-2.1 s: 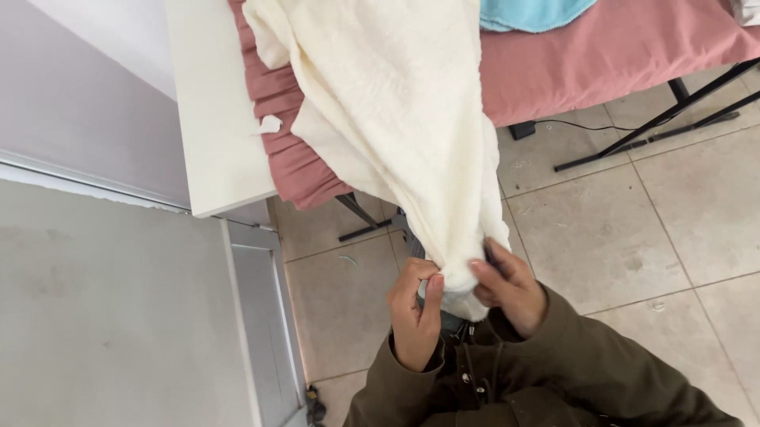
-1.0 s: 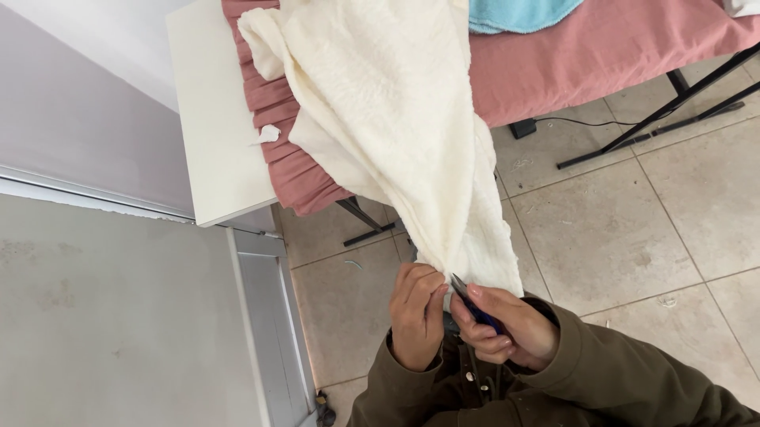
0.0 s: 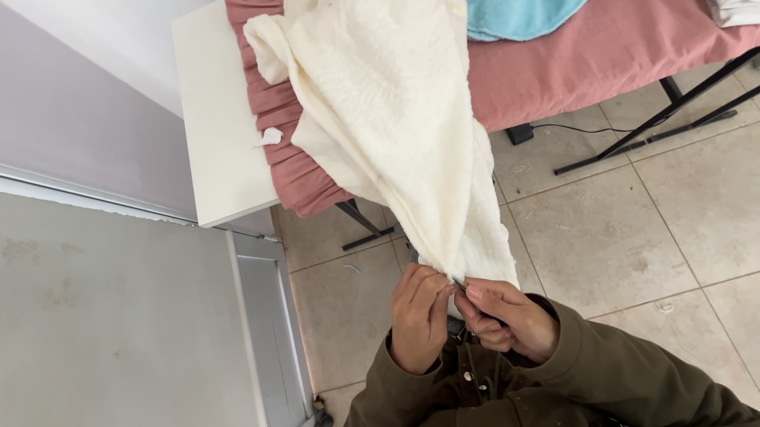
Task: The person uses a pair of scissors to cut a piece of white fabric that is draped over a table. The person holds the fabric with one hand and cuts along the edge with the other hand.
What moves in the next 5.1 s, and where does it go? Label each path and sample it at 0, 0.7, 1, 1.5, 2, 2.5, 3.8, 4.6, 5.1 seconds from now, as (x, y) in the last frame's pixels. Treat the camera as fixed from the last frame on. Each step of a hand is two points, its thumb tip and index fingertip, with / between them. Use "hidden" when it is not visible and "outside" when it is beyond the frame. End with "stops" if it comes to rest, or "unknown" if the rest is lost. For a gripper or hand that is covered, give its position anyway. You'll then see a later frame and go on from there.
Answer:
small dark blue thread scissors: (474, 300) (471, 294) (467, 291) (485, 267) (481, 273) (481, 289) (467, 297) (466, 289) (472, 307)
left hand: (451, 284)/(448, 286) (455, 287)/(452, 289) (456, 289)/(453, 290) (452, 287)/(451, 290) (441, 271)/(439, 278) (435, 273)/(433, 276) (444, 280)/(440, 276) (452, 284)/(453, 280) (448, 286)/(450, 282)
right hand: (475, 286)/(479, 316) (478, 284)/(483, 315) (479, 285)/(483, 315) (463, 268)/(453, 264) (458, 270)/(449, 274) (480, 291)/(467, 293) (465, 299)/(460, 313) (477, 290)/(468, 315) (479, 291)/(470, 323)

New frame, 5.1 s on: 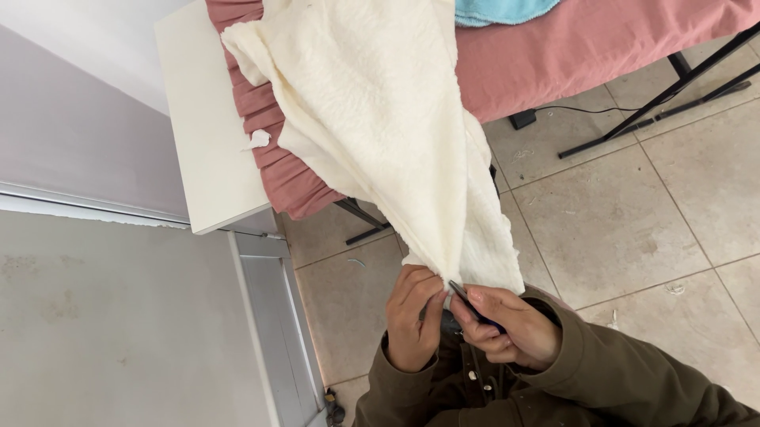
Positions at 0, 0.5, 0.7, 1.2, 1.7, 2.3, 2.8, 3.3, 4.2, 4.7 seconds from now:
small dark blue thread scissors: (469, 305) (461, 291) (470, 285) (491, 262) (487, 269) (458, 302) (458, 299) (456, 291) (478, 266) (473, 269)
left hand: (443, 286)/(444, 282) (449, 291)/(450, 285) (448, 293)/(449, 287) (425, 288)/(426, 285) (435, 277)/(435, 280) (434, 281)/(435, 276) (436, 282)/(436, 278) (440, 285)/(441, 283) (441, 287)/(442, 285) (441, 276)/(439, 277)
right hand: (476, 289)/(468, 322) (470, 291)/(464, 318) (478, 290)/(472, 309) (458, 264)/(457, 271) (457, 268)/(464, 280) (454, 311)/(451, 304) (453, 305)/(450, 306) (469, 292)/(459, 319) (457, 265)/(445, 263) (454, 266)/(441, 268)

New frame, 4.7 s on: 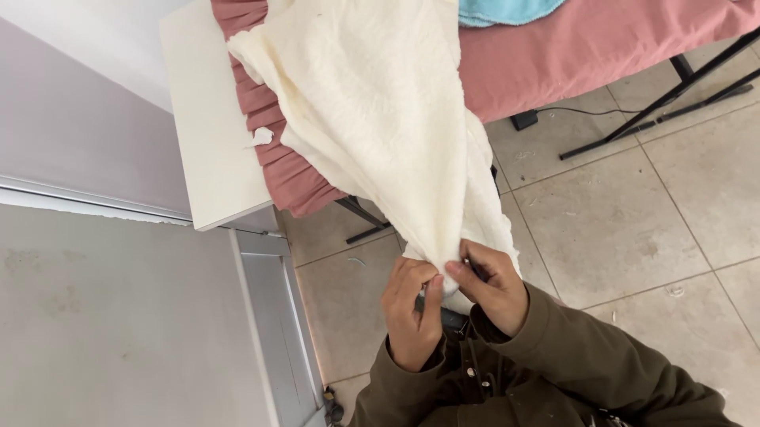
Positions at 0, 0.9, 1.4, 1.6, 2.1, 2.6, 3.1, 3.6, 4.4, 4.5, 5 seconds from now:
small dark blue thread scissors: (473, 267) (459, 293) (459, 289) (458, 290) (455, 282) (474, 263) (473, 262) (467, 297) (459, 283) stops
right hand: (453, 264)/(442, 266) (458, 299)/(458, 314) (462, 294)/(457, 314) (460, 295)/(458, 315) (464, 286)/(454, 312) (448, 266)/(454, 270) (453, 261)/(461, 275) (460, 303)/(460, 297) (460, 288)/(462, 307) (462, 285)/(462, 308) (462, 289)/(468, 312)

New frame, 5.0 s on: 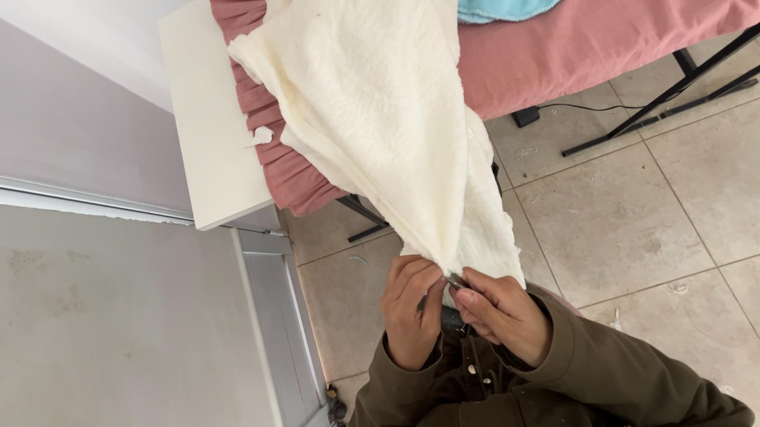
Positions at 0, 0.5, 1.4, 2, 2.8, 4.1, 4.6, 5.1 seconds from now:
small dark blue thread scissors: (460, 282) (463, 277) (477, 251) (461, 280) (454, 271) (474, 237) (484, 276) (464, 277)
left hand: (443, 276)/(439, 266) (444, 277)/(441, 270) (430, 260)/(432, 264) (440, 261)/(433, 254) (440, 268)/(438, 258) (435, 257)/(436, 263) (437, 259)/(435, 254) (441, 261)/(437, 253)
right hand: (462, 289)/(468, 312) (475, 282)/(473, 304) (456, 248)/(454, 256) (456, 290)/(456, 294) (464, 273)/(462, 302) (455, 240)/(441, 237) (478, 280)/(468, 287) (456, 286)/(459, 298)

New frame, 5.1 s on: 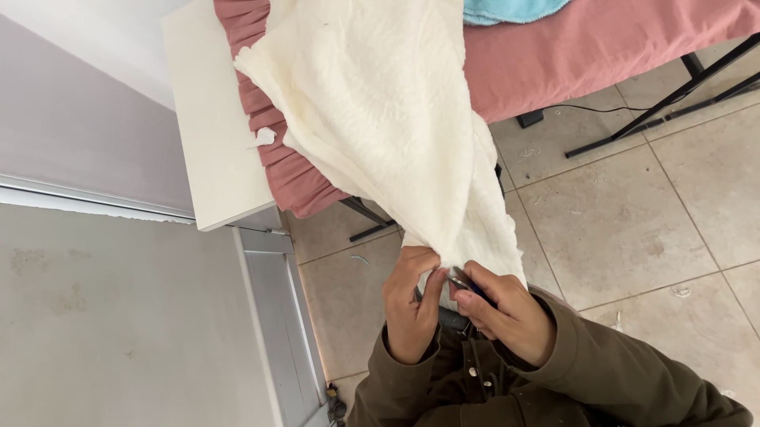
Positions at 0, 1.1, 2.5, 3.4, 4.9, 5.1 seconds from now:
cream-white fleece fabric: (403, 126) (403, 126) (389, 130) stops
small dark blue thread scissors: (468, 283) (460, 277) (477, 244) (450, 268) (485, 231) (517, 227)
left hand: (445, 267)/(441, 259) (442, 272)/(442, 267) (418, 255)/(419, 253) (432, 263)/(434, 254) (421, 256)/(425, 256) (408, 256)/(410, 259)
right hand: (460, 292)/(462, 304) (471, 273)/(472, 307) (454, 242)/(463, 251) (455, 274)/(455, 294) (463, 235)/(455, 237) (492, 227)/(491, 235)

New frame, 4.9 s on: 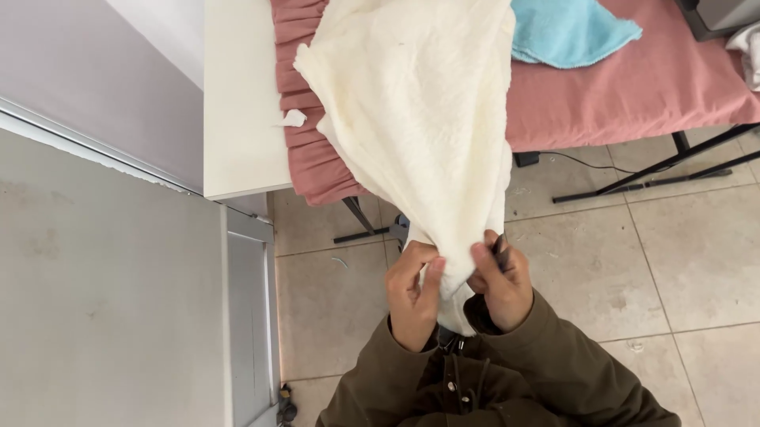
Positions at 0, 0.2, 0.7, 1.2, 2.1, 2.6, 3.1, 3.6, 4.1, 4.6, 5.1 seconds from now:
small dark blue thread scissors: (500, 250) (534, 251) (467, 288) (465, 287) (488, 264) (489, 257) (476, 293) (469, 288) (503, 292) (505, 249) (502, 251)
left hand: (441, 262)/(444, 263) (426, 260)/(427, 264) (445, 271)/(445, 260) (447, 273)/(448, 263) (450, 276)/(449, 271) (444, 273)/(445, 272) (456, 277)/(451, 267) (455, 280)/(455, 269) (457, 282)/(455, 271) (446, 272)/(447, 272) (447, 262)/(450, 263)
right hand: (478, 250)/(468, 251) (510, 247)/(506, 255) (460, 297)/(457, 302) (471, 295)/(472, 318) (464, 269)/(463, 265) (466, 253)/(464, 261) (468, 306)/(466, 315) (472, 294)/(469, 312) (489, 295)/(486, 299) (481, 247)/(478, 253) (480, 250)/(476, 256)

